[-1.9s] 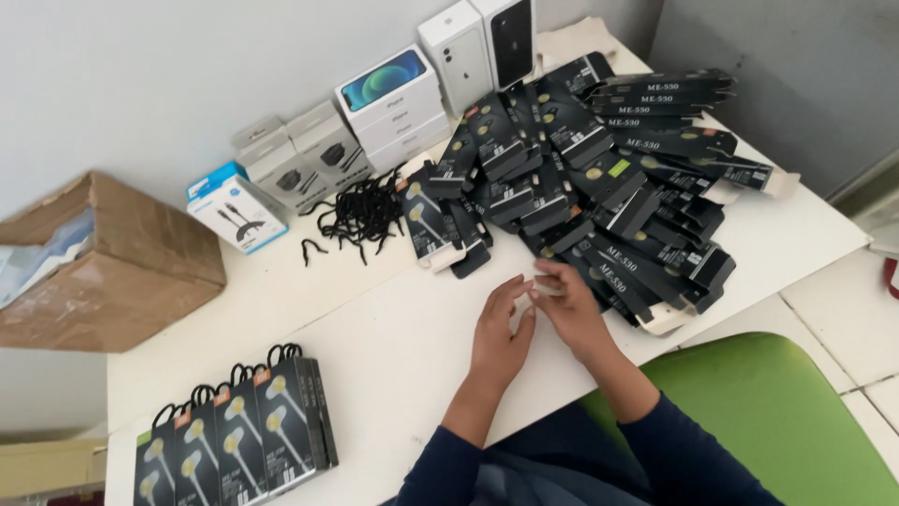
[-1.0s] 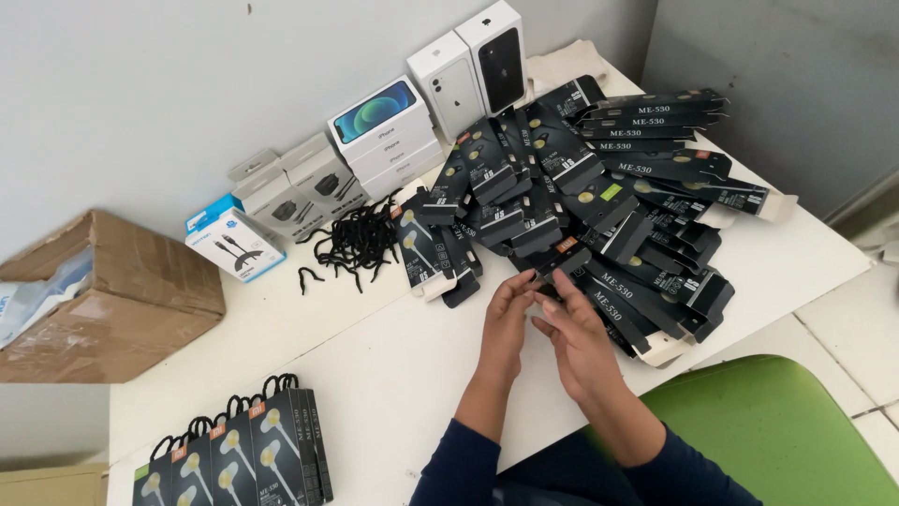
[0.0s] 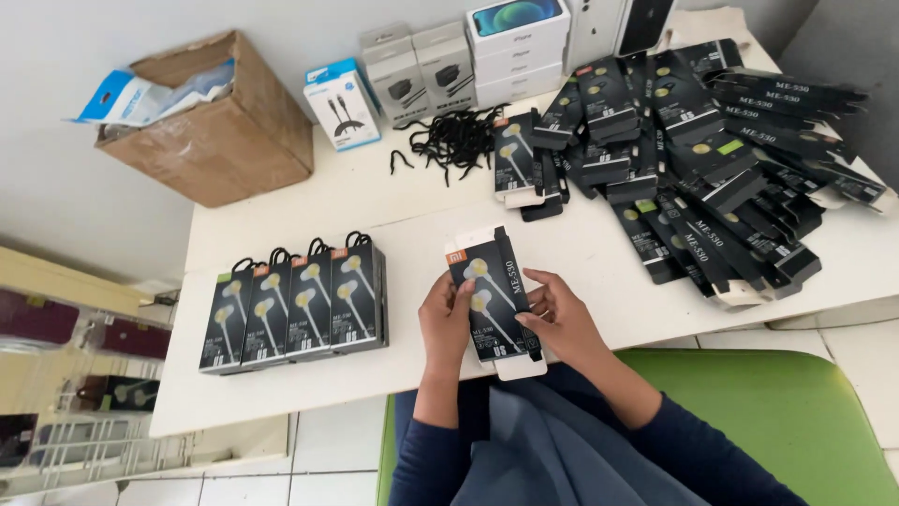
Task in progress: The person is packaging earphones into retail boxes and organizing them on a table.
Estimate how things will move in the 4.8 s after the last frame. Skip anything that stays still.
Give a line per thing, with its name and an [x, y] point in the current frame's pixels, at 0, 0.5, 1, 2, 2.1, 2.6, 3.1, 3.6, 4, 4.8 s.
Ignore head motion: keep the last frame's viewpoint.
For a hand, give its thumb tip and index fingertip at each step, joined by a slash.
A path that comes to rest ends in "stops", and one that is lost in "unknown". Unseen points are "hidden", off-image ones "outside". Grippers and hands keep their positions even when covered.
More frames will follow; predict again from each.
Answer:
flat black earphone box: [494, 301] [468, 291] [468, 286] [468, 290] [467, 288] [466, 286] [459, 280] [459, 276] [448, 272] [460, 278]
left hand: [463, 286]/[460, 273] [480, 311]/[451, 283] [498, 327]/[458, 288] [499, 332]/[456, 285] [498, 332]/[457, 286] [497, 332]/[456, 291] [493, 332]/[453, 289] [494, 329]/[451, 288] stops
right hand: [520, 318]/[530, 271] [488, 304]/[487, 275] [479, 280]/[492, 270] [460, 255]/[460, 250] [461, 275]/[446, 270] [452, 270]/[433, 258] [465, 300]/[450, 279] [480, 290]/[491, 256] [472, 264]/[477, 252] [470, 269]/[481, 260]

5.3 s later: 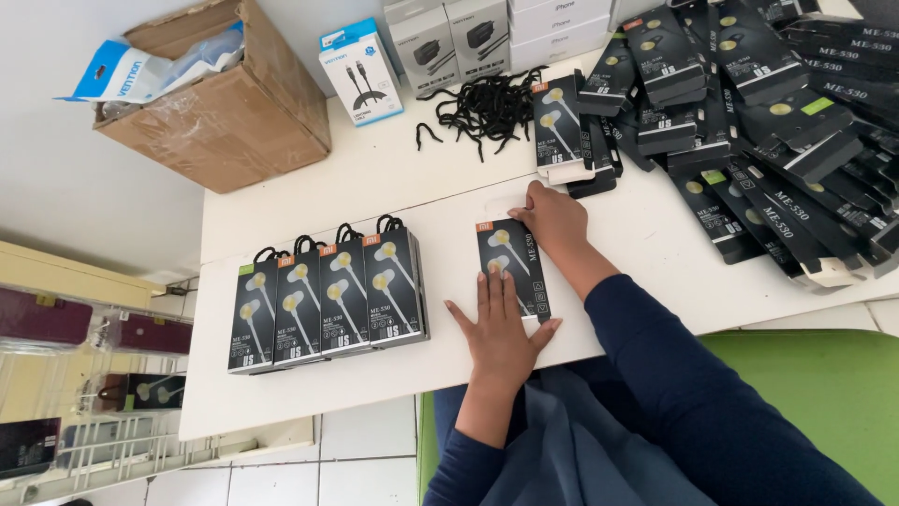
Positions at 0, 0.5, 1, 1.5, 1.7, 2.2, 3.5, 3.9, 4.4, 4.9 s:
flat black earphone box: [511, 268] [511, 270] [510, 268] [508, 262] [503, 251] [501, 266] [500, 259] stops
left hand: [561, 322]/[507, 275] [561, 323]/[507, 277] [560, 322]/[506, 276] [556, 335]/[501, 267] [509, 309]/[486, 261] [502, 311]/[484, 292] [536, 309]/[495, 273] stops
right hand: [513, 213]/[531, 208] [491, 270]/[488, 258] [489, 248]/[489, 222] [530, 216]/[528, 196] [511, 237]/[517, 197] [500, 256]/[503, 232] [501, 237]/[507, 201] [503, 218]/[516, 204] [496, 269]/[482, 266] [477, 242]/[469, 230]

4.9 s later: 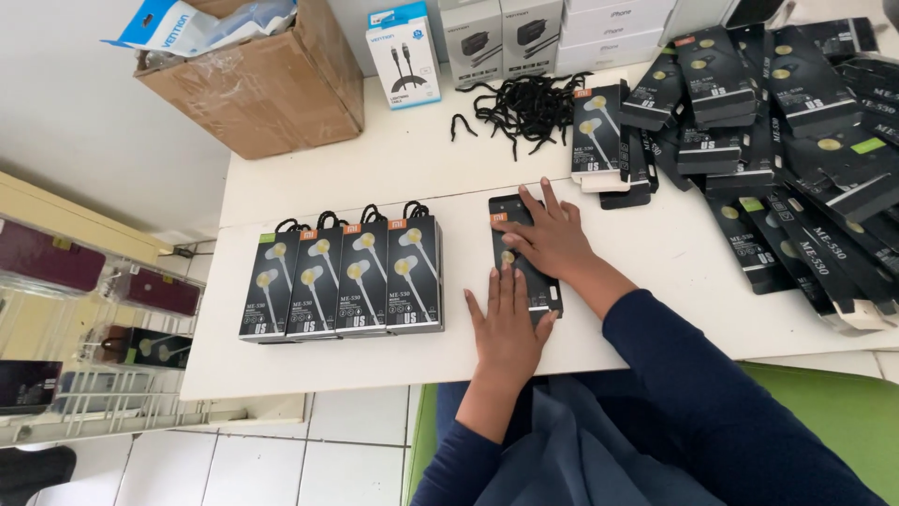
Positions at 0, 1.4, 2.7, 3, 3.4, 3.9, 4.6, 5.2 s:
left hand: [557, 313]/[519, 273] [555, 312]/[513, 272] [545, 306]/[528, 263] [531, 307]/[495, 263] [521, 310]/[517, 278] [559, 310]/[522, 273] stops
right hand: [504, 238]/[496, 226] [537, 250]/[528, 241] [545, 250]/[535, 219] [538, 247]/[529, 225] [531, 257]/[530, 232] [532, 282]/[531, 212] [531, 221]/[551, 188] [530, 241]/[512, 234]

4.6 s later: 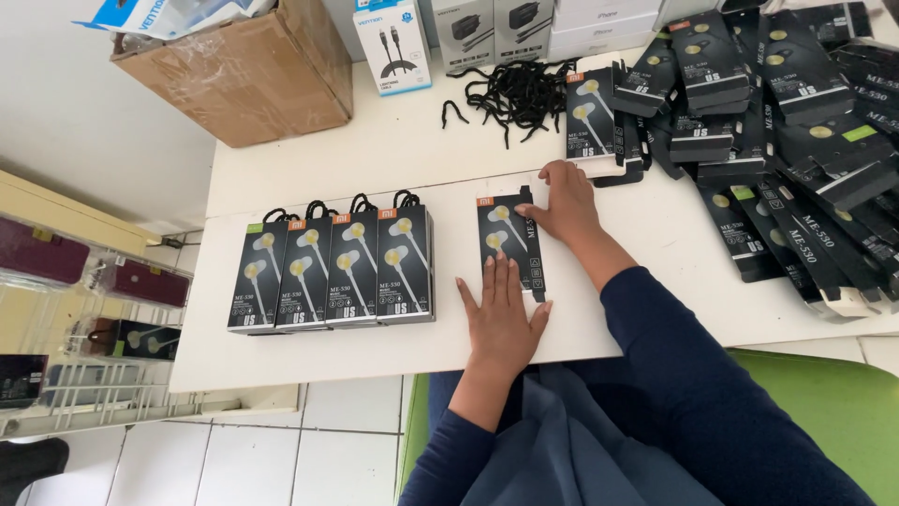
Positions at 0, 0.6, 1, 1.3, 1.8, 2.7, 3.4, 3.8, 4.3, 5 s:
flat black earphone box: [510, 247] [509, 248] [510, 246] [509, 246] [510, 247] [508, 245] [508, 245] [511, 240] [528, 241] [515, 271]
left hand: [551, 303]/[511, 264] [550, 302]/[510, 263] [550, 302]/[511, 265] [551, 302]/[511, 264] [554, 303]/[510, 263] [553, 305]/[495, 247] [554, 308]/[494, 249] [547, 302]/[481, 246] [496, 259]/[487, 228] [488, 253]/[497, 253]
right hand: [522, 210]/[542, 176] [521, 230]/[503, 224] [512, 251]/[498, 248] [503, 238]/[488, 234] [493, 220]/[482, 202] [506, 264]/[502, 208] [527, 232]/[536, 199] [534, 240]/[548, 199] [545, 244]/[572, 209] [549, 257]/[548, 258]

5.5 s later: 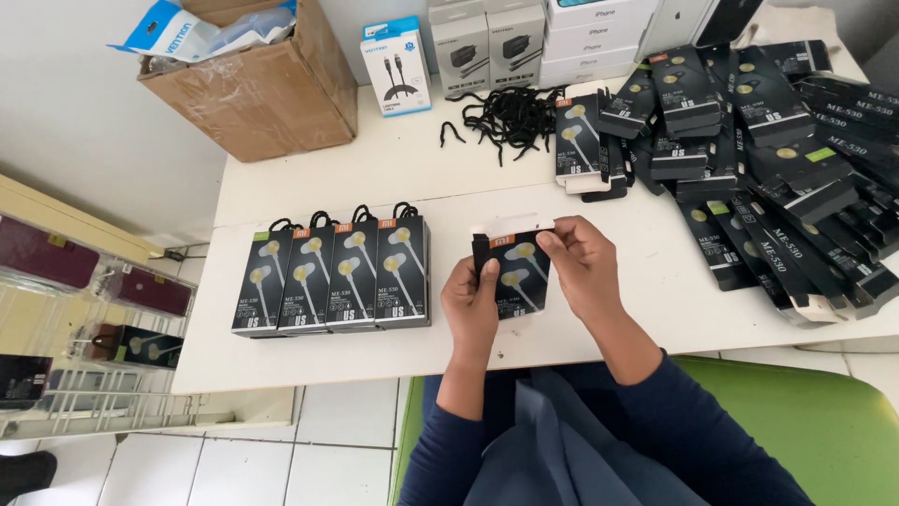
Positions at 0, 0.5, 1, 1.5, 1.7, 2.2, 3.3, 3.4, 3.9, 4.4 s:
flat black earphone box: [513, 273] [509, 278] [514, 264] [520, 245] [507, 237] [507, 226] [514, 278] [511, 280] [510, 292] [523, 282]
left hand: [488, 258]/[498, 268] [472, 248]/[489, 271] [483, 259]/[491, 291] [497, 278]/[500, 309] [487, 276]/[494, 308] [488, 279]/[499, 308] [495, 269]/[498, 259] [484, 272]/[488, 264] [478, 272]/[486, 274] [497, 279]/[504, 290]
right hand: [547, 234]/[546, 240] [540, 254]/[540, 271] [546, 257]/[548, 275] [552, 255]/[557, 282] [543, 263]/[549, 283] [547, 269]/[551, 287] [536, 268]/[542, 282] [534, 271]/[539, 283] [524, 260]/[526, 265] [543, 243]/[545, 257]

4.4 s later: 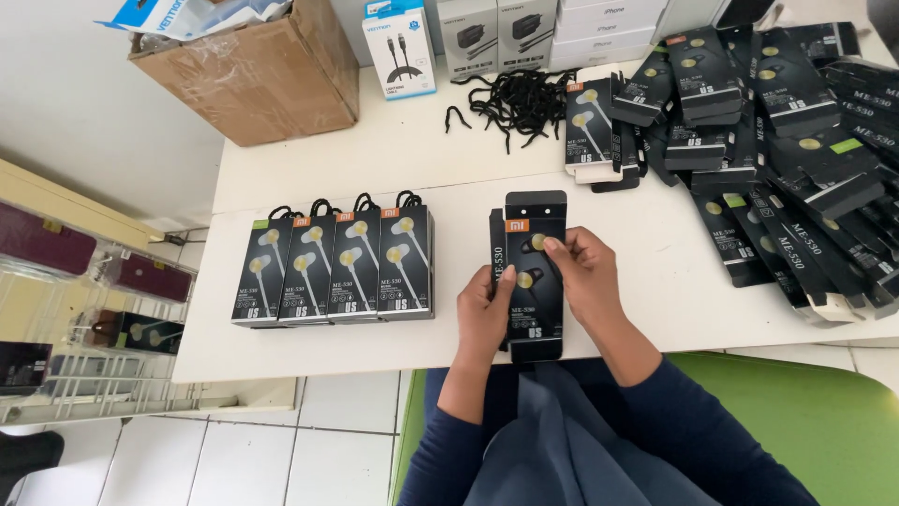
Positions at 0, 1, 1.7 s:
flat black earphone box: [530, 277] [523, 258] [501, 248]
left hand: [502, 274]/[509, 285] [488, 274]/[496, 305] [537, 291]/[485, 245]
right hand: [551, 238]/[553, 252] [526, 280]/[538, 288] [515, 317]/[526, 270]

